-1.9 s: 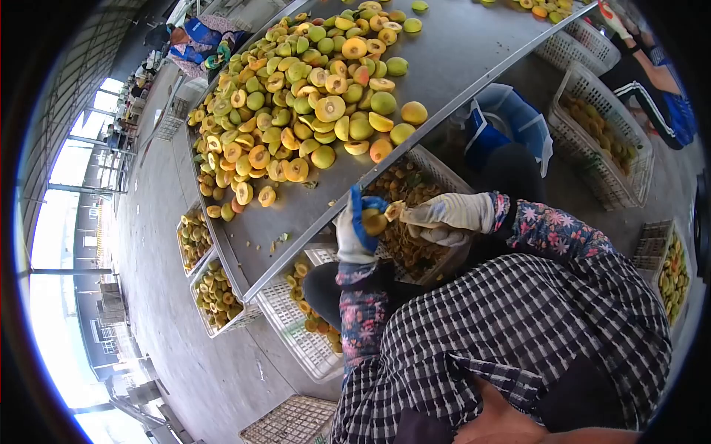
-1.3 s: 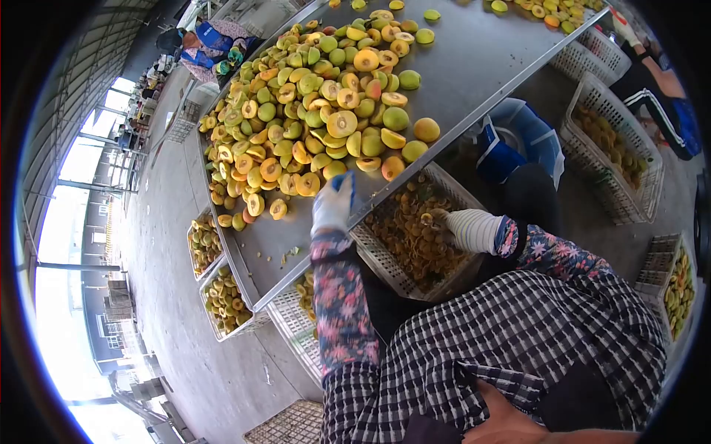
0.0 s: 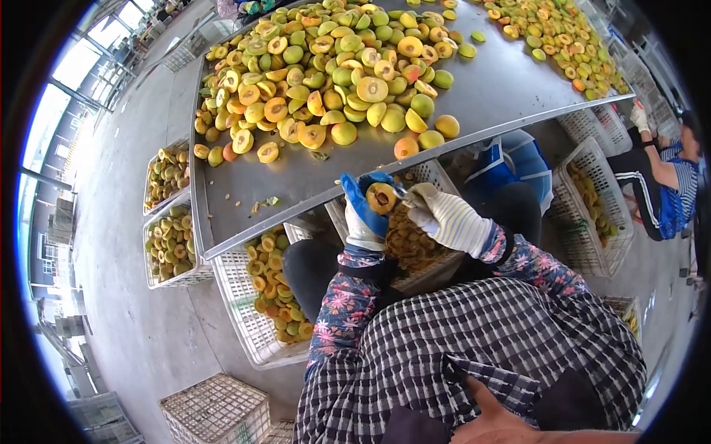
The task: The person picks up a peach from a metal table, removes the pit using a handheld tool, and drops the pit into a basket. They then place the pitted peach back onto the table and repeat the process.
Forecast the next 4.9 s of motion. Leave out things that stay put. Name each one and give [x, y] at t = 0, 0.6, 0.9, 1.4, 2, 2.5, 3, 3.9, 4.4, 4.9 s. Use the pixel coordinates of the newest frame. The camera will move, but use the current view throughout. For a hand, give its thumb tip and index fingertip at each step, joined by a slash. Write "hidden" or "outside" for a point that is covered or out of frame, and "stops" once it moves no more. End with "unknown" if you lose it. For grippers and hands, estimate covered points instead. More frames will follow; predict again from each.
metal pitting tool: [402, 196] [399, 211] [400, 212] [401, 207] [402, 218] [403, 219] [404, 225] [426, 206] [434, 202] [406, 178]
yellow peach half: [381, 199] [384, 206] [391, 206] [390, 195] [391, 208] [394, 209] [399, 210] hidden hidden hidden
orange-red peach half: [407, 148] [407, 148] [407, 148] [407, 148] [407, 148] [407, 148] [407, 148] [407, 148] [398, 153] [384, 179]
left hand: [344, 177]/[381, 178] [351, 180]/[389, 191] [361, 177]/[398, 193] [363, 174]/[395, 180] [357, 170]/[397, 193] [362, 171]/[401, 191] [369, 174]/[398, 197] [382, 147]/[364, 136] [404, 138]/[394, 135] [348, 158]/[381, 149]
right hand: [412, 215]/[409, 201] [405, 223]/[408, 212] [404, 229]/[405, 224] [398, 224]/[398, 213] [401, 230]/[400, 224] [402, 234]/[402, 232] [402, 237]/[400, 232] [437, 224]/[434, 221] [443, 219]/[440, 216] [415, 198]/[417, 180]

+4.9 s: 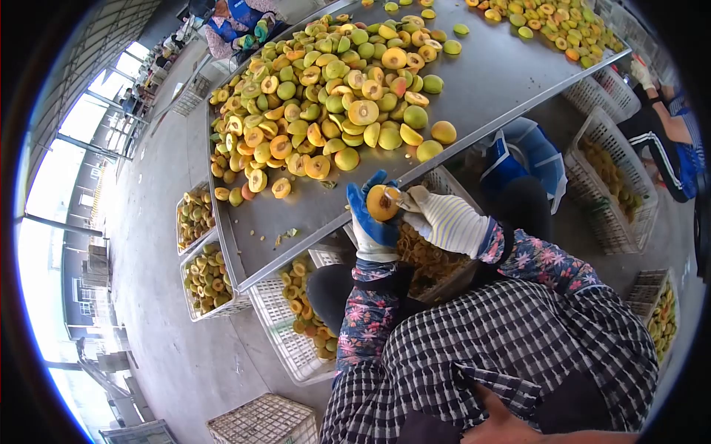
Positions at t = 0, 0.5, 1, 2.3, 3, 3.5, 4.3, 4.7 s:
metal pitting tool: [399, 200] [401, 218] [401, 224] [444, 212] [437, 191] [413, 218] [411, 225] [407, 230]
orange-red peach half: [382, 202] [388, 211] [392, 215] hidden hidden hidden hidden hidden
large yellow peach half: [411, 135] [411, 135] [411, 135] [413, 137] [400, 186] [400, 211] [402, 213] [406, 215]
left hand: [344, 190]/[375, 174] [359, 191]/[390, 188] [353, 193]/[389, 198] [413, 128]/[392, 128] [373, 171]/[404, 168] [374, 193]/[395, 188] [379, 193]/[397, 195] [388, 193]/[407, 196]
right hand: [410, 217]/[409, 200] [406, 231]/[405, 227] [403, 231]/[406, 250] [454, 232]/[445, 225] [440, 210]/[438, 199] [421, 231]/[424, 219] [416, 244]/[415, 239] [415, 229]/[424, 250]

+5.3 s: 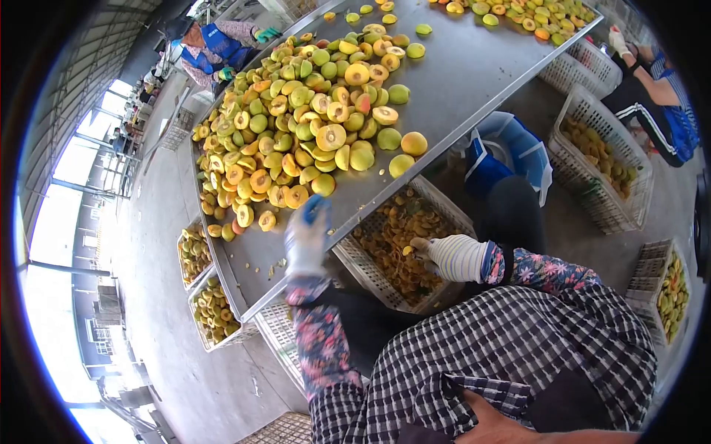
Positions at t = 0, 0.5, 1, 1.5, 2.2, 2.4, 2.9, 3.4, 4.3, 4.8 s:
metal pitting tool: [416, 250] [419, 250] [409, 256] [416, 251] [373, 231] [371, 228] [376, 225] [379, 223] [375, 234] [375, 239]
yellow-green peach half: [401, 165] [399, 161] [380, 159] [389, 150] [333, 235] [344, 237] [366, 240] [371, 239] [366, 233] [361, 236]
left hand: [323, 207]/[316, 200] [406, 159]/[389, 150] [385, 157]/[372, 154] [400, 156]/[388, 146] [303, 230]/[317, 216] [311, 232]/[328, 216] [328, 227]/[359, 213] [337, 226]/[365, 213] [364, 232]/[355, 214] [331, 233]/[353, 221]
right hand: [430, 266]/[419, 247] [439, 264]/[425, 238] [427, 269]/[410, 248] [435, 265]/[418, 242] [394, 249]/[371, 219] [393, 248]/[370, 216] [393, 242]/[370, 210] [396, 241]/[371, 209] [382, 247]/[383, 229] [383, 251]/[381, 238]

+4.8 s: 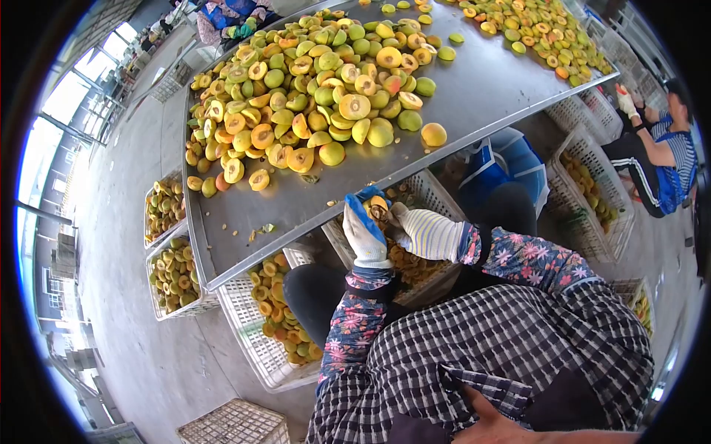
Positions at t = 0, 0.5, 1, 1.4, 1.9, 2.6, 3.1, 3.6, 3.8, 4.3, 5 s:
metal pitting tool: [386, 218] [386, 216] [393, 195] [387, 213] [386, 217] [388, 220] [391, 223] [398, 228] [404, 229] [418, 223] [425, 204]
yellow-green peach half: [375, 209] [377, 207] [379, 202] [373, 208] [373, 209] [378, 212] [385, 215] [394, 218] [399, 217] [374, 220] hidden
left hand: [348, 197]/[372, 191] [353, 195]/[370, 188] [353, 197]/[370, 174] [342, 192]/[363, 186] [348, 197]/[364, 191] [353, 190]/[373, 194] [363, 188]/[384, 198] [369, 191]/[389, 199] [377, 188]/[398, 196] [345, 196]/[365, 199] [370, 149]/[360, 123]
right hand: [392, 231]/[391, 218] [391, 226]/[391, 223] [392, 211]/[395, 198] [392, 225]/[401, 209] [389, 229]/[391, 212] [390, 233]/[391, 222] [394, 227]/[402, 247] [403, 234]/[409, 256] [409, 232]/[411, 252] [426, 233]/[427, 246] [433, 214]/[424, 218]

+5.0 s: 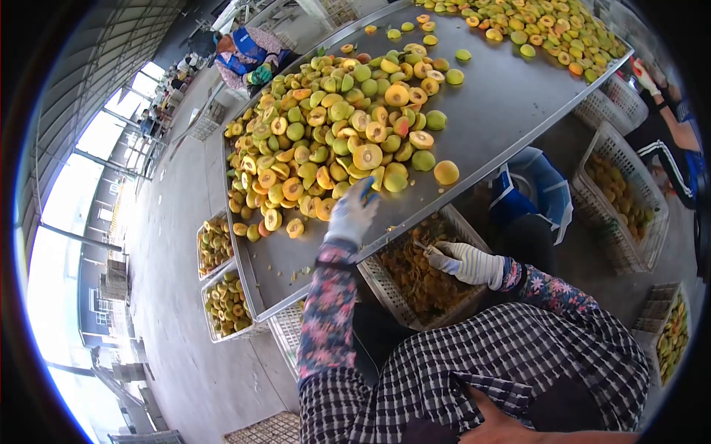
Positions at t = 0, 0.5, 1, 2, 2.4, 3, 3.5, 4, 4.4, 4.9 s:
metal pitting tool: [424, 249] [432, 244] [403, 246] [404, 265] [401, 274] [403, 271] [440, 273] [433, 276] [423, 261] [399, 253]
yellow peach half: hidden hidden [386, 251] [388, 265] [391, 267] [391, 260] hidden hidden hidden hidden
yellow-green peach half: [342, 190] [342, 190] [342, 190] [342, 190] [342, 190] [342, 190] [342, 190] [347, 199] [352, 208] [382, 249]
left hand: [378, 202]/[367, 179] [388, 185]/[383, 171] [345, 245]/[372, 225] [349, 248]/[390, 243] [359, 248]/[390, 253] [360, 237]/[390, 245] [290, 273]/[285, 268] [367, 194]/[329, 182] [335, 205]/[346, 189] [349, 237]/[374, 227]
right hand: [429, 259]/[427, 260] [438, 256]/[432, 256] [410, 264]/[415, 250] [409, 272]/[407, 276] [402, 284]/[406, 288] [413, 278]/[420, 296] [453, 288]/[436, 267] [448, 285]/[444, 275] [442, 278]/[436, 260] [404, 266]/[404, 256]

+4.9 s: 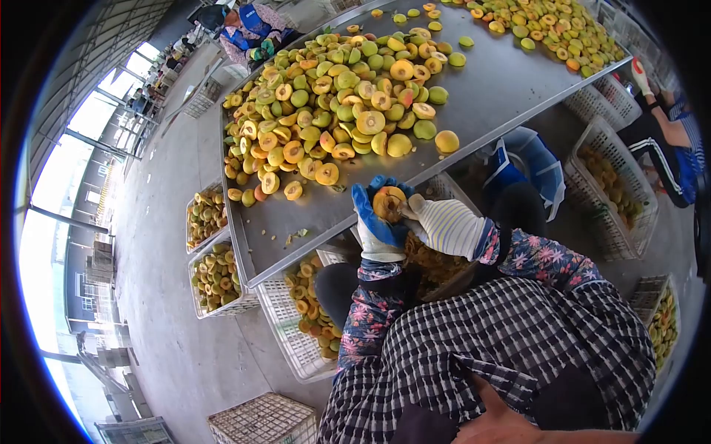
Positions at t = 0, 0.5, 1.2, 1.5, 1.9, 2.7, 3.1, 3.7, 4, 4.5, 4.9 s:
metal pitting tool: [404, 210] [401, 213] [405, 226] [408, 227] [410, 240] [411, 230] [432, 231] [407, 226] [428, 230] [432, 227] [430, 238]
yellow-green peach half: [389, 203] [389, 208] [394, 214] [398, 216] [402, 228] [404, 217] [362, 232] [396, 222] [380, 227] hidden hidden
left hand: [355, 190]/[380, 182] [357, 192]/[382, 186] [369, 198]/[389, 195] [374, 197]/[397, 196] [382, 203]/[405, 214] [379, 189]/[405, 198] [350, 214]/[358, 214] [390, 205]/[395, 200] [379, 215]/[375, 204] [355, 192]/[346, 176] [410, 120]/[398, 96]
right hand: [410, 223]/[409, 214] [410, 226]/[408, 210] [415, 241]/[410, 223] [413, 241]/[405, 237] [413, 258]/[407, 244] [415, 231]/[426, 253] [446, 247]/[434, 228] [435, 241]/[417, 219] [457, 240]/[437, 224] [452, 242]/[430, 224] [454, 245]/[429, 236]

